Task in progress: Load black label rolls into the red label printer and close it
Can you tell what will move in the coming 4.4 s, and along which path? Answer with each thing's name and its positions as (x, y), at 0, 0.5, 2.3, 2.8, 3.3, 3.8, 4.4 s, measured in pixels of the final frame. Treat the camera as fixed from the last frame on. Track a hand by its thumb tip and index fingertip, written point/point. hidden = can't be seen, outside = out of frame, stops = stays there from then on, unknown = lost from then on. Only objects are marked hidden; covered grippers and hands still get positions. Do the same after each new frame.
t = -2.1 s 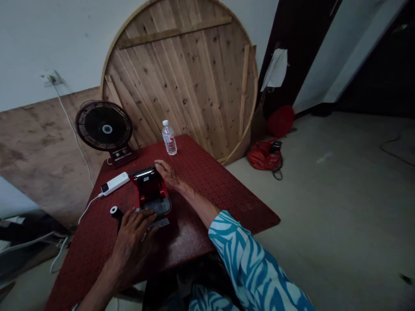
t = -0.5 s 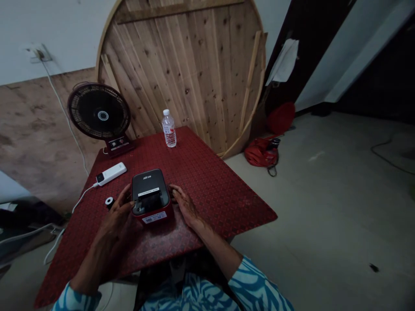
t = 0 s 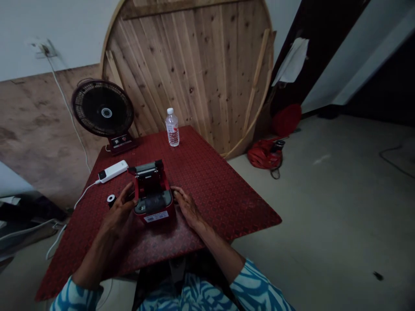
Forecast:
black label roll with white core: (152, 196) (151, 190) (205, 186) stops
black label roll with white core: (112, 200) (112, 200) hidden (136, 214) (151, 222) (148, 192) (149, 187)
left hand: (139, 199)/(134, 181) (154, 190)/(158, 188) unknown
right hand: (174, 191)/(169, 188) (174, 194)/(169, 189) (201, 191)/(202, 175) (183, 205)/(177, 192) (162, 226)/(153, 214) (185, 226)/(176, 219) (186, 226)/(177, 221)

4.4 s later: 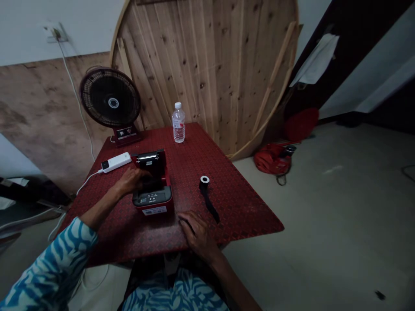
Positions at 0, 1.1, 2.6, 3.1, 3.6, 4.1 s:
black label roll with white core: (149, 180) (151, 189) hidden hidden (154, 189) (152, 185)
left hand: (145, 183)/(152, 182) (140, 215)/(150, 214) (137, 184)/(137, 175) (136, 197)/(135, 180) (136, 197)/(138, 179) (148, 178)/(153, 176)
right hand: (183, 221)/(174, 216) (167, 148)/(163, 147) (166, 180)/(165, 167) (175, 181)/(175, 176) (175, 185)/(174, 180) (174, 186)/(172, 180)

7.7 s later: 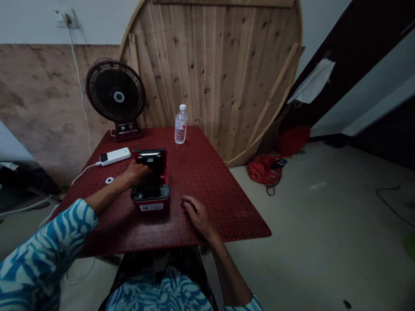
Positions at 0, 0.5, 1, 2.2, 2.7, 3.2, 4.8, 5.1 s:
black label roll with white core: (150, 177) (150, 178) (151, 186) hidden hidden hidden (156, 175) (153, 179)
left hand: (146, 180)/(151, 180) (148, 180)/(152, 180) (150, 201)/(151, 191) (148, 214)/(153, 208) (137, 180)/(135, 168) (135, 180)/(137, 172) (146, 179)/(150, 170) (153, 178)/(157, 177)
right hand: (186, 204)/(179, 200) (185, 204)/(179, 201) (185, 204)/(179, 200) (168, 173)/(166, 171) (167, 176)/(166, 167) (166, 176)/(164, 166) (172, 184)/(167, 180) (172, 185)/(167, 179)

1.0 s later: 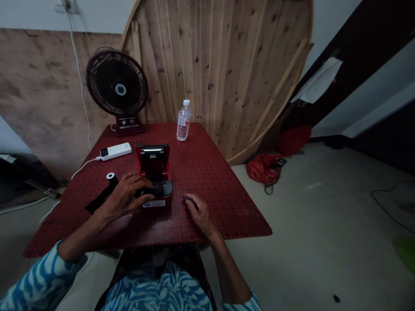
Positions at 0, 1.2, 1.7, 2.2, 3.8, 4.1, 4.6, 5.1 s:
black label roll with white core: (154, 183) hidden hidden hidden (159, 172) (156, 176) (154, 173) (164, 168)
left hand: (153, 197)/(154, 188) (151, 211)/(156, 205) (140, 176)/(137, 164) (138, 177)/(139, 168) (150, 176)/(154, 167) (156, 175)/(160, 174) (154, 175)/(157, 175) (161, 172)/(164, 164)
right hand: (188, 202)/(182, 198) (171, 170)/(169, 168) (170, 173)/(169, 164) (170, 173)/(168, 163) (175, 181)/(170, 177) (175, 182)/(170, 176) (175, 182)/(170, 177) (181, 181)/(179, 176)

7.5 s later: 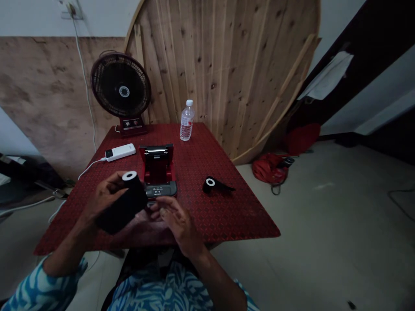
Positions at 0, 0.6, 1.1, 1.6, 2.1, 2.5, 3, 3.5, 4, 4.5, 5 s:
black label roll with white core: (133, 185) (157, 174) (157, 176) (157, 181) hidden hidden hidden hidden (159, 182) (160, 177) (160, 174)
left hand: (137, 188)/(140, 179) (158, 176)/(162, 170) (161, 178)/(162, 178) (156, 182)/(158, 182) (156, 203)/(160, 196) (156, 205)/(161, 198) (146, 175)/(144, 164) (143, 183)/(145, 168) (143, 185)/(142, 167) (155, 171)/(161, 169) (159, 175)/(160, 178)
right hand: (162, 210)/(157, 202) (187, 215)/(179, 212) (187, 215)/(179, 212) (185, 215)/(178, 212) (182, 155)/(182, 146) (174, 164)/(173, 163) (174, 172)/(173, 165) (179, 176)/(175, 170) stops

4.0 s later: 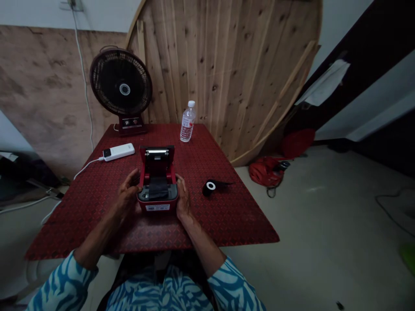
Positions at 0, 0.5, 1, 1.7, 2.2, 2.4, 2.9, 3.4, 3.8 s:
black label roll with white core: (209, 187) (209, 187) (209, 187) (209, 187) (209, 187) (209, 187) (210, 187) (208, 187) (185, 208)
black label roll with white core: (158, 184) (159, 179) (159, 176) (129, 171) (124, 186) (121, 192) stops
left hand: (142, 187)/(140, 169) (155, 174)/(161, 171) (159, 177)/(159, 180) (122, 172)/(119, 163) unknown
right hand: (180, 181)/(174, 174) (179, 180)/(173, 173) (178, 180)/(173, 173) (178, 181)/(173, 174) (179, 183)/(175, 174) (194, 188)/(194, 174) (208, 190)/(213, 188) (207, 186)/(210, 182) (185, 220)/(179, 206)

